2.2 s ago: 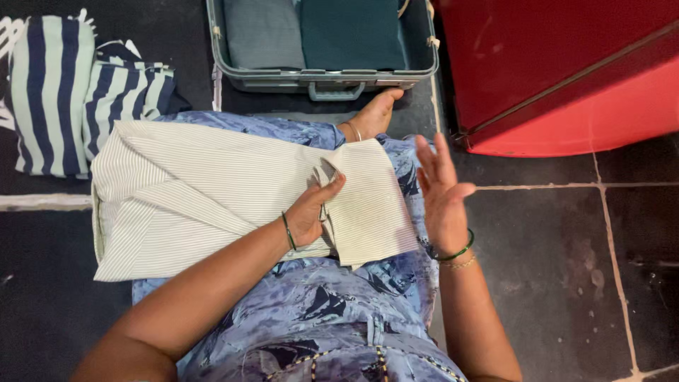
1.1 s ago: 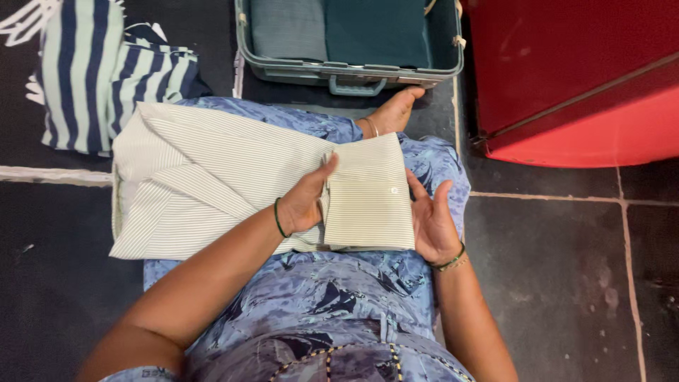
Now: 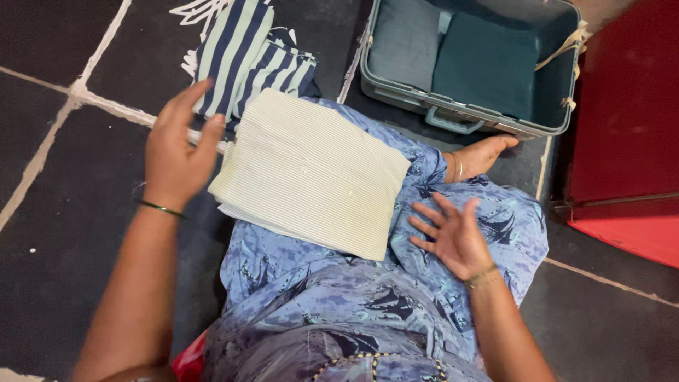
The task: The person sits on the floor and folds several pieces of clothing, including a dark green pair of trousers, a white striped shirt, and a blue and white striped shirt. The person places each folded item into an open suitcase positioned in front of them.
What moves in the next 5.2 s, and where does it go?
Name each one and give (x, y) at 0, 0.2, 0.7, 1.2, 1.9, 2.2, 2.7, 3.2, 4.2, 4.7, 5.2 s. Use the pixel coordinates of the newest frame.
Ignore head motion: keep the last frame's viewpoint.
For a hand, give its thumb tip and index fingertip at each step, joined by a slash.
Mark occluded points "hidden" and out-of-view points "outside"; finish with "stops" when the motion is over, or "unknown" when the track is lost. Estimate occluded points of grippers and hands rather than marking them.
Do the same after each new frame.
white pinstriped collared shirt: (310, 175) (320, 181) (368, 174) (353, 174) (362, 172) (315, 160) (308, 154) (308, 156) (370, 160) (364, 171) (304, 185)
left hand: (218, 120)/(210, 88) (327, 156)/(335, 119) (372, 199)/(374, 147) (397, 191)/(401, 152) (303, 130)/(326, 128) (281, 132)/(302, 130) (273, 119)/(272, 122) (270, 119)/(265, 125) (342, 133)/(383, 131) (359, 131)/(399, 135) (204, 169)/(227, 163)
right hand: (477, 197)/(430, 193) (400, 191)/(373, 197) (448, 176)/(444, 165) (427, 188)/(416, 173) (419, 183)/(418, 138) (315, 172)/(314, 122) (385, 172)/(373, 166) (364, 167)/(341, 169) (371, 234)/(386, 188) (432, 185)/(429, 162) (374, 172)/(362, 157)

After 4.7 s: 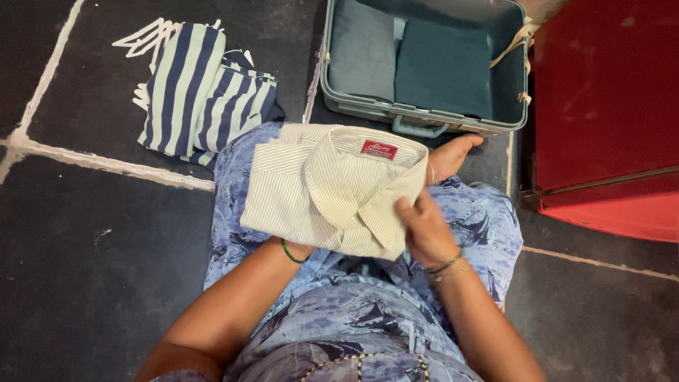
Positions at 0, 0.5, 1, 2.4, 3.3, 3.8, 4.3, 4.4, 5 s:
white pinstriped collared shirt: (334, 193) (276, 213) (284, 207) (278, 197) (275, 207) (277, 203) (281, 202) (286, 204) (279, 204)
left hand: (324, 154)/(364, 154) (173, 209)/(197, 200) (225, 193)/(225, 186) (303, 199)/(295, 204) (310, 203)/(316, 200) (305, 214)/(328, 185) (321, 204)/(336, 173) (331, 201)/(341, 175) (247, 194)/(235, 176)
right hand: (401, 198)/(397, 176) (345, 192)/(333, 177) (359, 187)/(356, 175) (354, 183)/(338, 172) (339, 210)/(325, 186) (363, 197)/(353, 175) (352, 200)/(343, 195) (356, 200)/(351, 200) (351, 191)/(350, 194)

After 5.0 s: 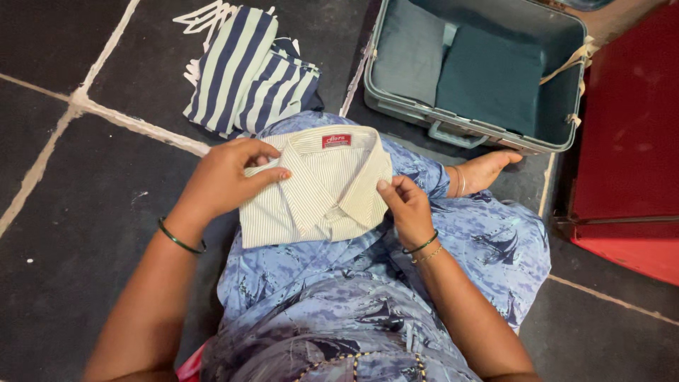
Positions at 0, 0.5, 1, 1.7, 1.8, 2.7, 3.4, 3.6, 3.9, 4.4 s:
white pinstriped collared shirt: (313, 186) (316, 178) (318, 178) (319, 175) (320, 173) (329, 128) (469, 75) (464, 76) (456, 70) (456, 70)
left hand: (284, 172)/(274, 154) (285, 134)/(281, 122) (324, 193)/(343, 172) (332, 182)/(337, 175) (332, 176)/(336, 170) (238, 198)/(249, 187) (310, 194)/(299, 173) (307, 193)/(297, 172) (272, 137)/(230, 121) (263, 110)/(229, 90)
right hand: (382, 184)/(381, 187) (385, 196)/(389, 194) (339, 259)/(335, 221) (339, 258)/(338, 211) (339, 258)/(339, 211) (378, 160)/(375, 128) (443, 79)/(461, 64) (410, 99)/(418, 92) (417, 163)/(424, 148) (417, 176)/(415, 170)

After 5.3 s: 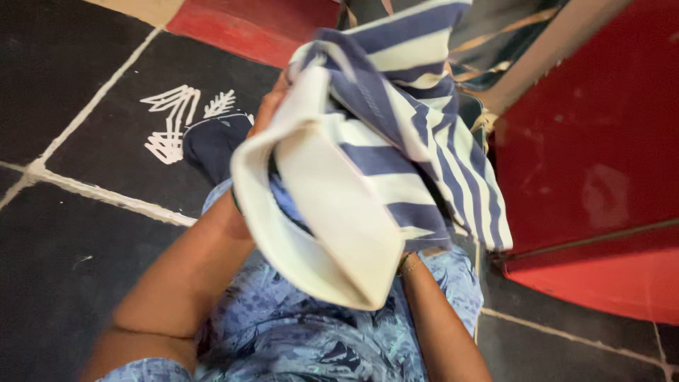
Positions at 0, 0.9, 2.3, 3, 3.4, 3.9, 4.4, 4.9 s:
blue and white striped polo shirt: (371, 154) (365, 239) (338, 256) (333, 258) (334, 257) stops
left hand: (301, 99)/(333, 88) (247, 217)/(262, 184) (331, 286)/(338, 264) (349, 243)/(355, 239) (340, 195)/(353, 197) (345, 205)/(359, 207) (345, 211)/(360, 209) (352, 221)/(364, 211)
right hand: (375, 215)/(364, 211) (492, 244)/(488, 236) (384, 279)/(387, 275) (396, 289)/(382, 278) (359, 209)/(358, 206) (365, 216)/(366, 210) stops

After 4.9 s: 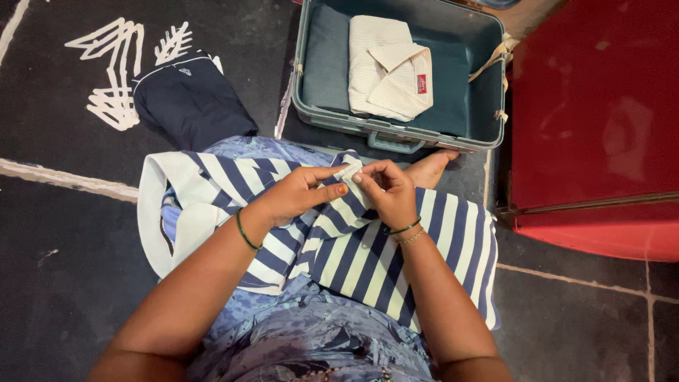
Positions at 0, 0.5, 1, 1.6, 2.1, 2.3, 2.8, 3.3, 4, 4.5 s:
blue and white striped polo shirt: (324, 231) (323, 232) (321, 232) (319, 233) (317, 232) (317, 232) (318, 233) (328, 229) (353, 207) (386, 230)
left hand: (341, 190)/(355, 174) (342, 187)/(356, 176) (338, 189)/(355, 176) (342, 190)/(354, 173) (340, 191)/(351, 169) (340, 190)/(351, 168) (340, 197)/(341, 156) (342, 235)/(338, 190) (218, 197)/(216, 170) (196, 249)/(233, 232)
right hand: (358, 178)/(362, 173) (356, 181)/(360, 177) (354, 185)/(357, 169) (350, 185)/(358, 177) (346, 186)/(354, 182) (345, 186)/(353, 181) (348, 192)/(347, 174) (407, 158)/(407, 155) (529, 183)/(534, 169) (572, 82)/(567, 80)

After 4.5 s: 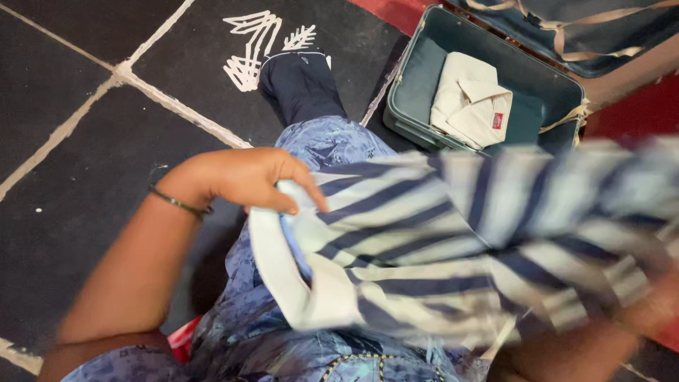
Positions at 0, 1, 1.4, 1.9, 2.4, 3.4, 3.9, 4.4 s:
blue and white striped polo shirt: (456, 244) (358, 221) (365, 215) (367, 233) (380, 224) (399, 240) (380, 228) (429, 194)
left hand: (285, 212)/(317, 206) (228, 211)/(229, 186) (270, 152)/(277, 159) (271, 129)/(271, 127) (276, 127)/(270, 135) (396, 240)/(417, 205) (264, 161)/(244, 155) (218, 106)/(232, 104)
right hand: (671, 158)/(665, 155) (431, 101)/(415, 89) (377, 106)/(368, 71) (530, 306)/(535, 315) (551, 334)/(544, 344) (646, 332)/outside (537, 337)/(523, 335) outside

